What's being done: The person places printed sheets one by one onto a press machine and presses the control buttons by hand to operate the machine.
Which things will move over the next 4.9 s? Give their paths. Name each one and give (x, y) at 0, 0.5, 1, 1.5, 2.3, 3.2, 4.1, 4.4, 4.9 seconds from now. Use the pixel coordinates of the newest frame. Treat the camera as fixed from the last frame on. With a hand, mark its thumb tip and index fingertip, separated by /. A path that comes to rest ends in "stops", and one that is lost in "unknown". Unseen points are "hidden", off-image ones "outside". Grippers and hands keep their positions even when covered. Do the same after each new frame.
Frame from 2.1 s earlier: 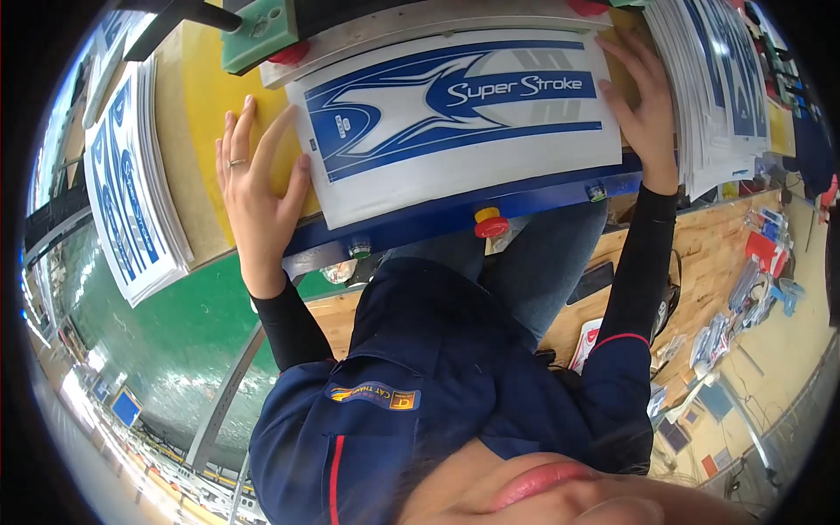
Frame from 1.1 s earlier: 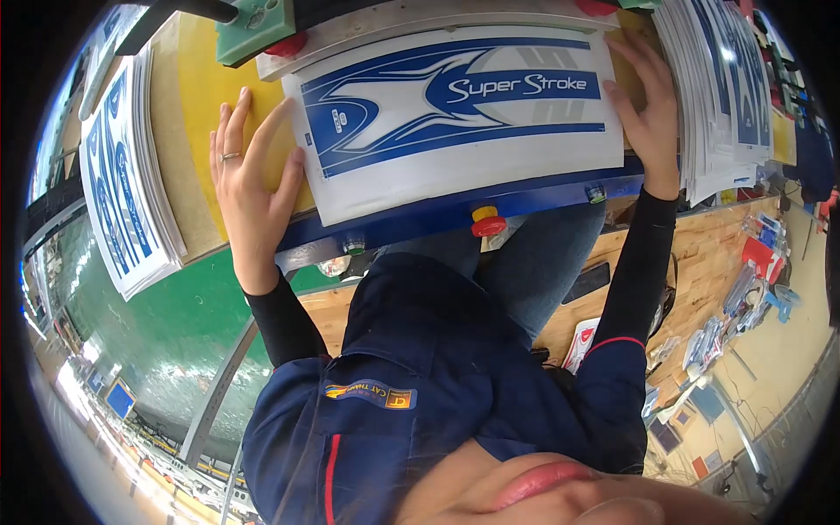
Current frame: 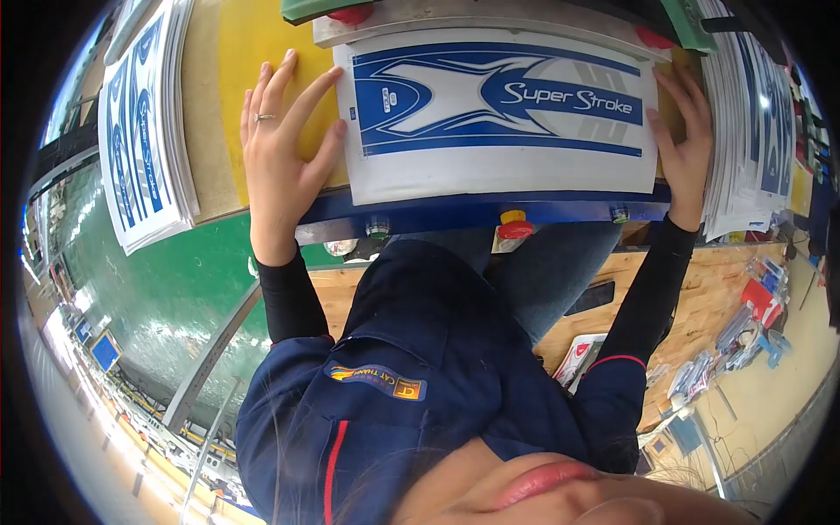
white sheet with blue Super Stroke print: (501, 108) (500, 110) (510, 110) (510, 112) (504, 112) (504, 112) (516, 121) (527, 118) (527, 118)
left hand: (332, 120)/(337, 74) (335, 119)/(336, 75) (329, 118)/(338, 74) (331, 120)/(338, 74) (329, 120)/(340, 73) (333, 118)/(339, 74) (330, 117)/(339, 74) (356, 178)/(332, 112) (372, 224)/(348, 165)
right hand: (651, 109)/(656, 75) (651, 109)/(656, 75) (652, 110)/(659, 76) (654, 110)/(660, 76) (652, 108)/(655, 75) (654, 106)/(657, 73) (655, 118)/(665, 81) (643, 153)/(665, 121) (633, 218)/(662, 177)

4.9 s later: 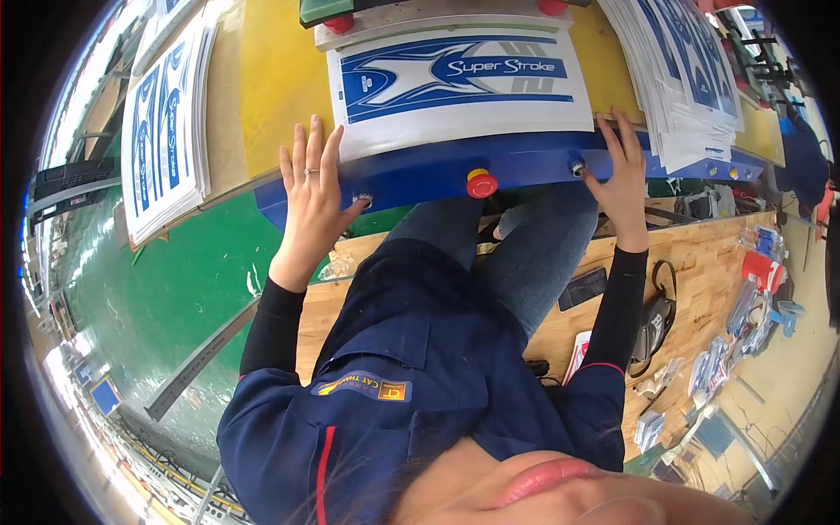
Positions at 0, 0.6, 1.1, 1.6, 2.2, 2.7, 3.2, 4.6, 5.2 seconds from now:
left hand: (357, 195)/(336, 126) (299, 163)/(304, 135) (306, 226)/(336, 223) (352, 264)/(368, 289) (509, 307)/(546, 322) (556, 385)/(580, 401) (554, 380)/(575, 388) (559, 367)/(578, 370) (558, 376)/(567, 368)
right hand: (589, 167)/(597, 116) (619, 264)/(627, 254) (609, 244)/(627, 229) (602, 238)/(621, 222) (629, 337)/(667, 331) (594, 421)/(636, 444) (575, 402)/(637, 442) (572, 387)/(641, 421) (573, 415)/(620, 435)

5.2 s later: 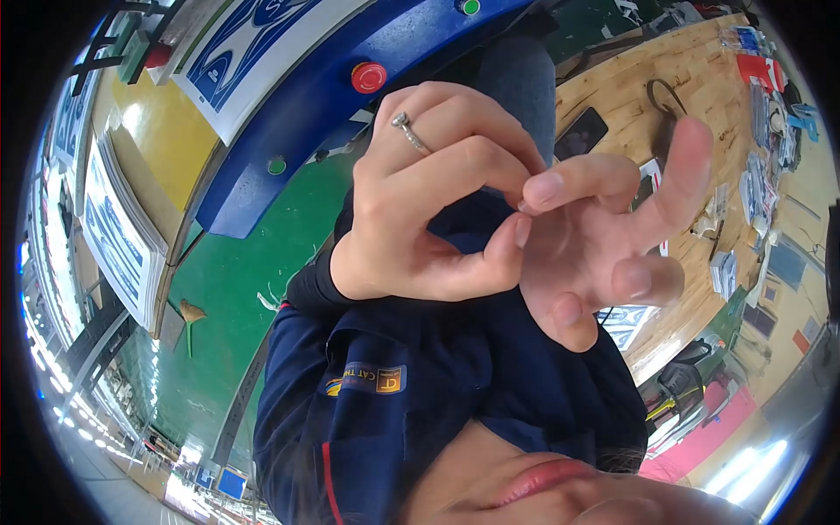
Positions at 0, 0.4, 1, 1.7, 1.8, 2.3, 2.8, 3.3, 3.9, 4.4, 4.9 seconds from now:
white sheet with blue Super Stroke print: (256, 37) (256, 37) (256, 37) (256, 37) (256, 37) (256, 37) (256, 37) (256, 37) (256, 37) outside (199, 7)
left hand: (513, 218)/(512, 197) (499, 204)/(494, 170) (492, 218)/(515, 186) (496, 232)/(508, 204) (492, 225)/(502, 197) (453, 132)/(436, 110) (424, 107)/(417, 90) (431, 128)/(423, 107) (226, 150)/(216, 127) (201, 109)/(191, 83) (198, 111)/(185, 86)
right hand: (569, 273)/(659, 279) (560, 275)/(633, 282) (569, 315)/(626, 292) (573, 339)/(614, 279) (569, 338)/(613, 275) (437, 189)/(412, 93) (450, 193)/(432, 62) (483, 205)/(468, 75) outside outside outside

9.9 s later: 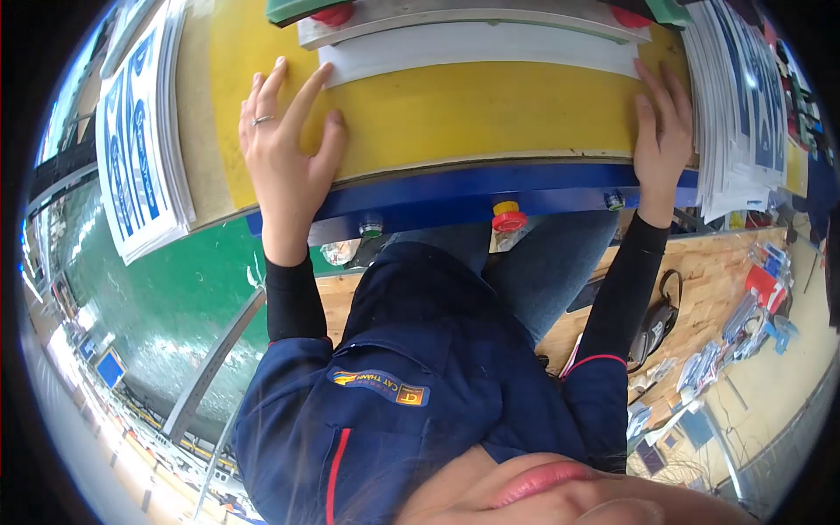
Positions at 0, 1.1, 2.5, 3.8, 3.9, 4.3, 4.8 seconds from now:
white sheet with blue Super Stroke print: (480, 43) (474, 65) (474, 65) (474, 65) (474, 65) (474, 65) (497, 38)
left hand: (330, 113)/(331, 70) (364, 231)/(372, 176) (520, 432)/(541, 444) (502, 417)/(523, 428) (502, 415)/(525, 426) (521, 376)/(539, 381) (490, 288)/(518, 286)
right hand: (641, 95)/(638, 65) (580, 225)/(609, 206) (578, 443)/(590, 445) (550, 434)/(557, 437) (552, 432)/(559, 435) (570, 367)/(578, 368) (620, 101)/(646, 74)

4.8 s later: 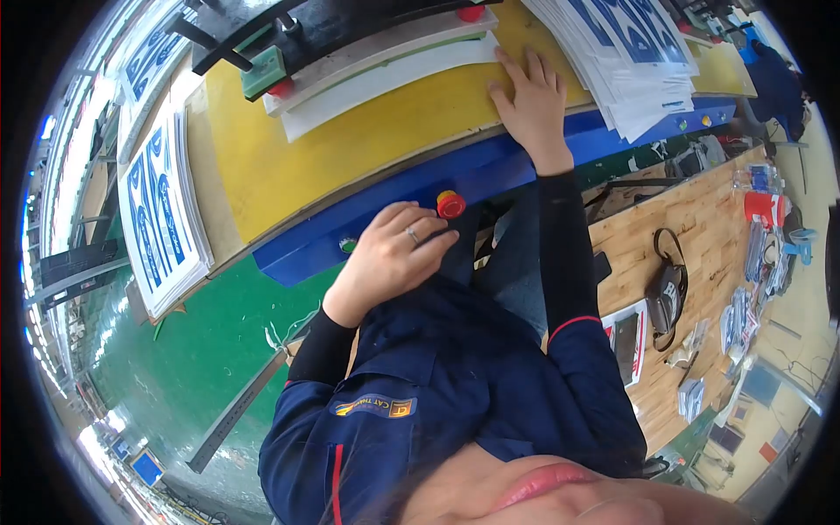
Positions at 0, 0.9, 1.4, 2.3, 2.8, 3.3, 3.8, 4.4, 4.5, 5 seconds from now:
white sheet with blue Super Stroke print: (391, 79) (406, 158) (327, 206) (154, 214) stops
left hand: (436, 248)/(454, 235) (318, 231)/(364, 209) (249, 257)/(250, 237) (190, 189)/(167, 181) (192, 192)/(169, 182) (238, 165)/(230, 135) (355, 171)/(379, 152) (376, 184)/(397, 169) (412, 197)/(437, 184) (459, 254)/(478, 244)
right hand: (493, 82)/(502, 52) (538, 208)/(530, 195) (553, 219)/(546, 200) (624, 276)/(631, 277) (617, 269)/(624, 265) (610, 318)/(613, 316) (588, 287)/(592, 291) (620, 262)/(623, 263) (641, 223)/(650, 220) (624, 85)/(633, 72)

